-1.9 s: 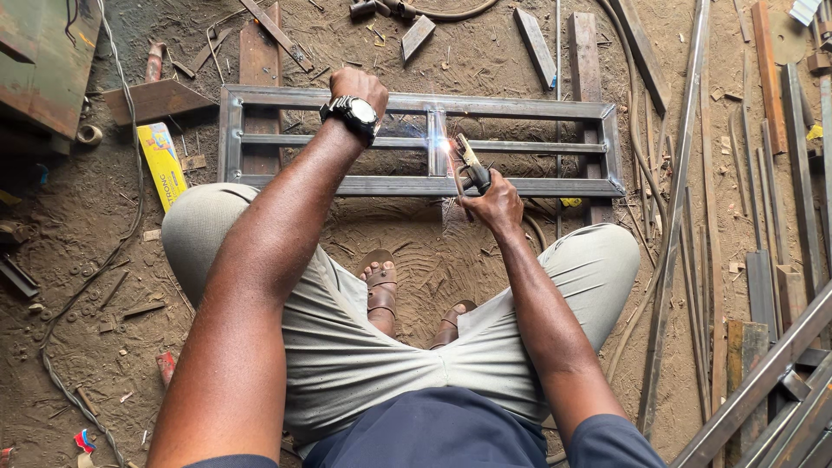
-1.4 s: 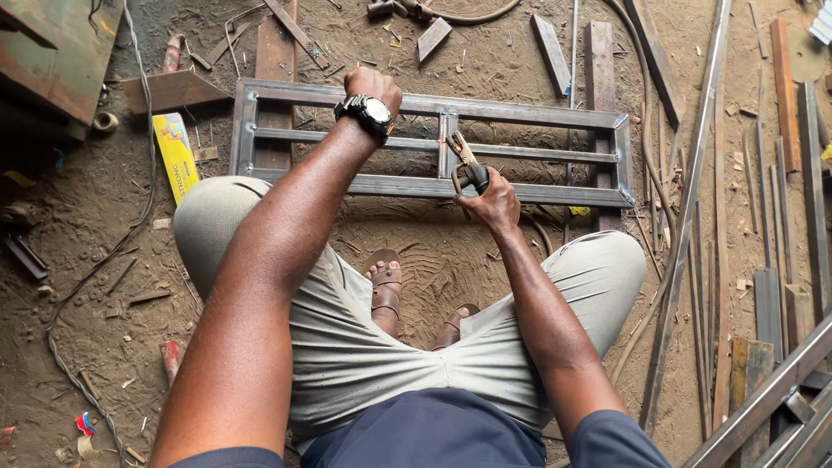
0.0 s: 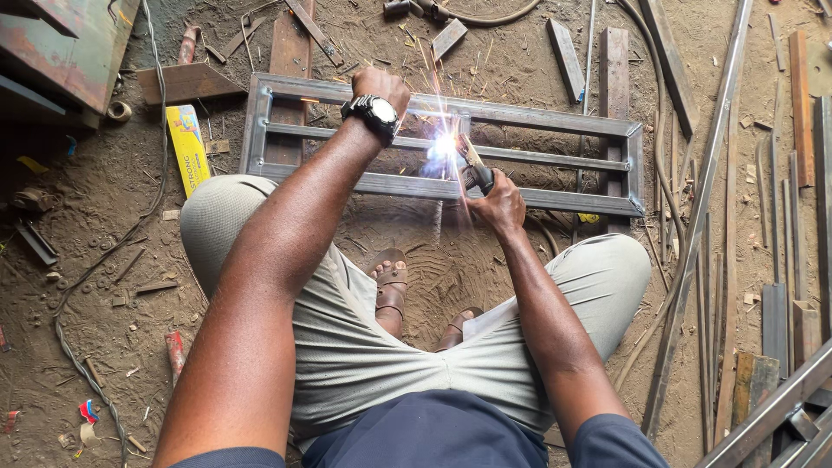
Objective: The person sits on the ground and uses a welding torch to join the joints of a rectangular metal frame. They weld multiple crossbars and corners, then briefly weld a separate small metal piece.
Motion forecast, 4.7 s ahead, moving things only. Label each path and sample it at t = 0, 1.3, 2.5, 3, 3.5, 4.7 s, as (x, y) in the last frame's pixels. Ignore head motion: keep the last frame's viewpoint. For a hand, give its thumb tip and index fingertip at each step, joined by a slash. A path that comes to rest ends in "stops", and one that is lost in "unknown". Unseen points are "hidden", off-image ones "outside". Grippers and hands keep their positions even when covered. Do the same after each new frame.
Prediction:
welding electrode holder with black handle: (477, 168) (477, 169) (482, 166) (479, 170) (479, 172) (491, 201)
right hand: (453, 196)/(484, 181) (462, 200)/(485, 181) (463, 194)/(491, 171) (466, 199)/(488, 179) (462, 205)/(490, 180) (480, 234)/(511, 212)

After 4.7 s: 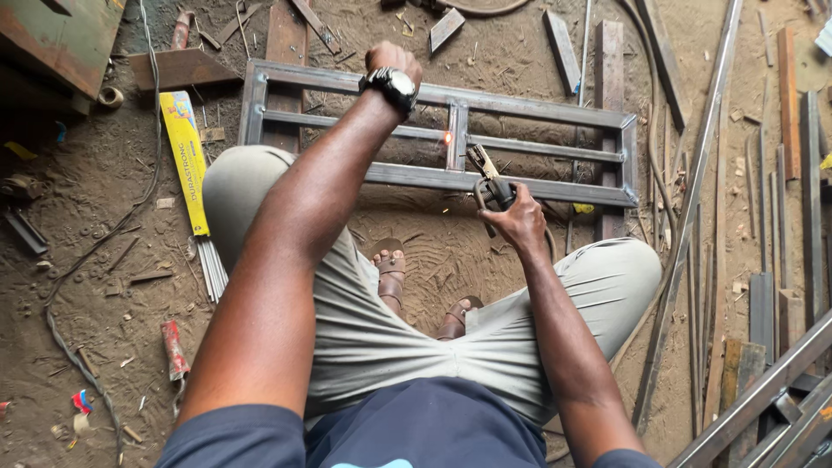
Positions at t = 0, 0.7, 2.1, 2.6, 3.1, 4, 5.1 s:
welding electrode holder with black handle: (493, 179) (479, 189) (476, 188) (486, 181) (486, 189) (484, 190) (494, 189)
right hand: (484, 211)/(512, 190) (469, 221)/(494, 200) (468, 221)/(494, 197) (470, 213)/(500, 190) (472, 219)/(500, 201) (474, 221)/(501, 200) (478, 215)/(507, 204)

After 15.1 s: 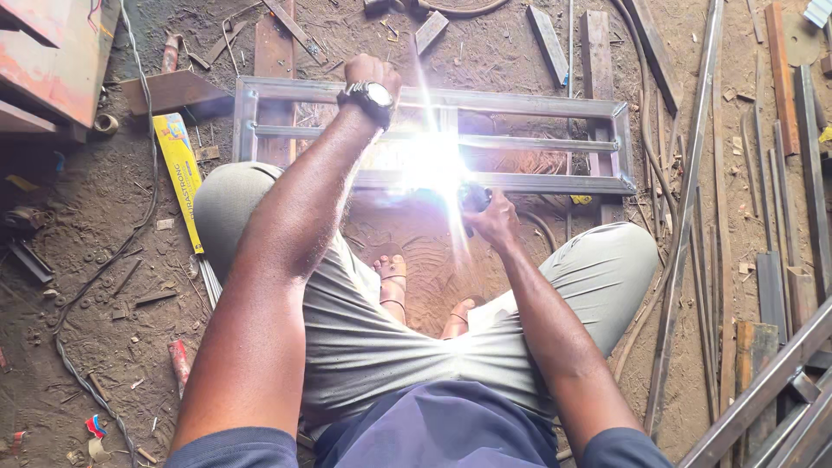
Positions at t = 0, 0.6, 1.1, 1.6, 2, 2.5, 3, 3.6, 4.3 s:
left hand: (371, 102)/(378, 80) (386, 91)/(367, 87) (386, 88)/(364, 88) (387, 89)/(368, 88) (381, 93)/(361, 89) (388, 93)/(367, 90) (388, 88)/(368, 91) (384, 95)/(364, 91) (391, 86)/(369, 90)

